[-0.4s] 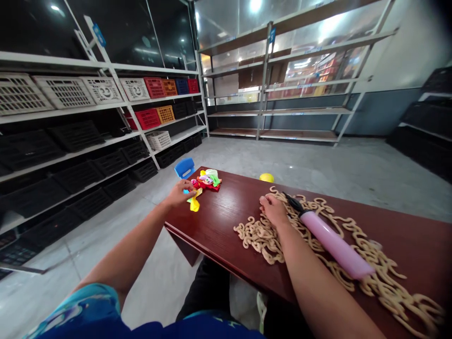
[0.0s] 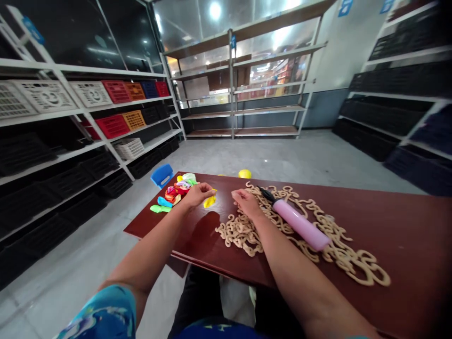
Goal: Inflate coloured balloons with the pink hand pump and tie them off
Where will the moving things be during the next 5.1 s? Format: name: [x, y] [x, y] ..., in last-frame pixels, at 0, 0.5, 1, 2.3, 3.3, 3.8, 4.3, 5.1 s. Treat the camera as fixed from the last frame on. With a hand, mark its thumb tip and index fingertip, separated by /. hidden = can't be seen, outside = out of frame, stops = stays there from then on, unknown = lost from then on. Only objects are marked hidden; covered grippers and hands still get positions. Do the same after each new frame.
yellow balloon: [209, 202] [243, 189] [222, 188] [202, 191] [201, 190] [197, 190] [198, 184] [179, 132]
pink hand pump: [297, 221] [297, 221] [297, 221] [255, 214] [238, 201] [235, 200] [241, 193] [248, 191]
left hand: [215, 192]/[212, 194] [234, 184]/[239, 192] [231, 189]/[234, 189] [211, 181]/[212, 179] [215, 180]/[216, 179] [203, 178]/[208, 187] [207, 170]/[207, 181] [196, 132]/[194, 140]
right hand: [234, 194]/[232, 195] [247, 185]/[246, 185] [230, 201]/[229, 201] [256, 224]/[256, 207] [241, 210]/[244, 199] [238, 209]/[239, 193] [244, 203]/[248, 191] [246, 200]/[252, 191]

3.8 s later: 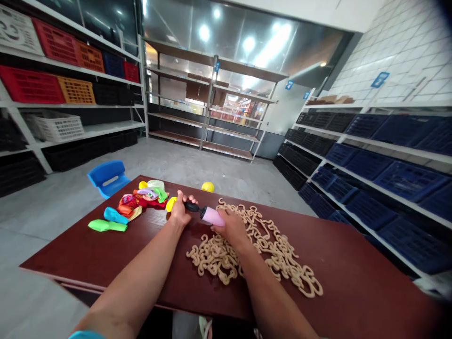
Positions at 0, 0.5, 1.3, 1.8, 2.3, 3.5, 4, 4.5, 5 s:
yellow balloon: [171, 203] [175, 196] [172, 133] [197, 159] [156, 110] [174, 138] [173, 135] [180, 135] [169, 129]
pink hand pump: [213, 218] [221, 211] [230, 211] stops
left hand: [179, 189]/[184, 200] [189, 182]/[187, 194] [190, 138]/[186, 147] [214, 164]/[209, 176] [186, 126]/[177, 139] [201, 150]/[193, 164] [203, 150]/[196, 164] [208, 151]/[201, 165] [202, 147]/[195, 161]
right hand: [214, 227]/[217, 211] [221, 221]/[226, 209] [223, 218]/[229, 208] stops

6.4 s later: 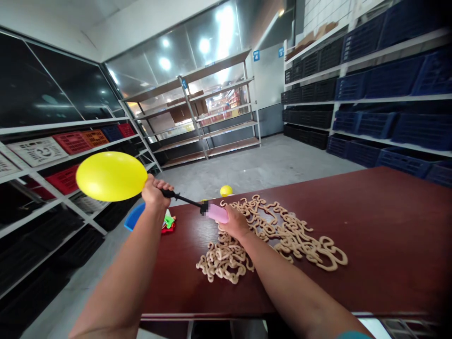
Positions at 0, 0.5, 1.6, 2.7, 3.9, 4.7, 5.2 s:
yellow balloon: [112, 176] [132, 181] [109, 175] [94, 172] [86, 162] [121, 171] [128, 165]
left hand: [154, 173]/[154, 187] [169, 179]/[171, 193] [158, 174]/[158, 188] [151, 172]/[152, 186] [146, 165]/[147, 178] [166, 171]/[168, 184] [170, 169]/[172, 182]

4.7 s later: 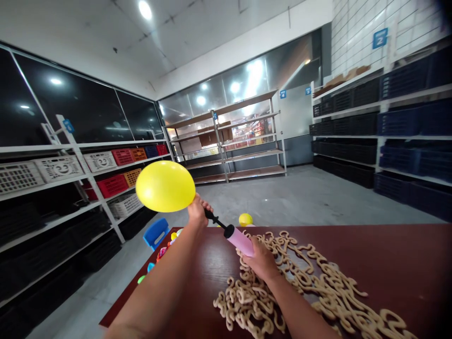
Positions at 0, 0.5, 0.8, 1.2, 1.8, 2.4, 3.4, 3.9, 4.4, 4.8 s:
yellow balloon: [165, 186] [171, 182] [186, 189] [144, 174] [183, 194] [150, 173] [147, 175] [179, 195] [143, 174] [166, 198]
left hand: [199, 192]/[199, 204] [203, 190]/[203, 202] [216, 199]/[216, 212] [186, 182]/[184, 195] [215, 199]/[216, 213] [188, 182]/[188, 194] [186, 183]/[185, 196] [213, 201]/[213, 213] [186, 186]/[184, 196] [203, 203]/[203, 215]

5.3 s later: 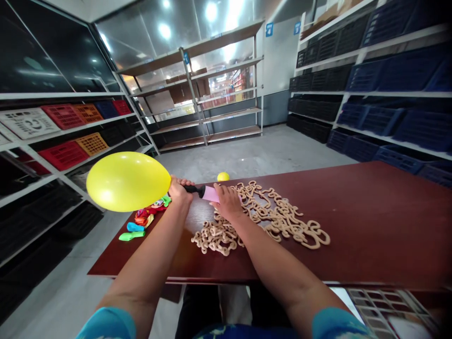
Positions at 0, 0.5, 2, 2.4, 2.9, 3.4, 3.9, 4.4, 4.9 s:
yellow balloon: [129, 182] [137, 186] [218, 177] [224, 167] [203, 164] [188, 166] [190, 175] [201, 177] [205, 174]
pink hand pump: [213, 195] [224, 201] [255, 206] stops
left hand: [175, 174]/[179, 183] [183, 183]/[183, 191] [214, 210]/[215, 208] [207, 202]/[212, 209] [192, 194]/[192, 199] [188, 193]/[189, 197] [195, 194]/[198, 198] [207, 199]/[212, 204] [204, 197]/[207, 202]
right hand: [213, 203]/[215, 184] [212, 204]/[203, 194] unknown

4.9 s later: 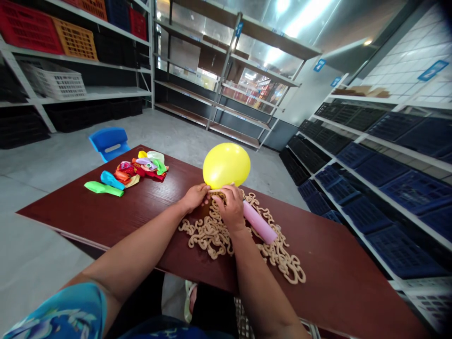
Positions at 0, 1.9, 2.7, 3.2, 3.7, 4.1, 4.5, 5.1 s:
yellow balloon: [227, 167] [218, 159] [219, 162] [217, 166] stops
left hand: [212, 188]/[211, 194] [205, 184]/[200, 186] [206, 183]/[204, 190] [204, 186]/[205, 193] [207, 191]/[206, 197] stops
right hand: [218, 197]/[218, 191] [209, 188]/[205, 185] [210, 189]/[210, 193] [209, 192]/[207, 192] [209, 192]/[210, 195] [214, 191]/[215, 193] stops

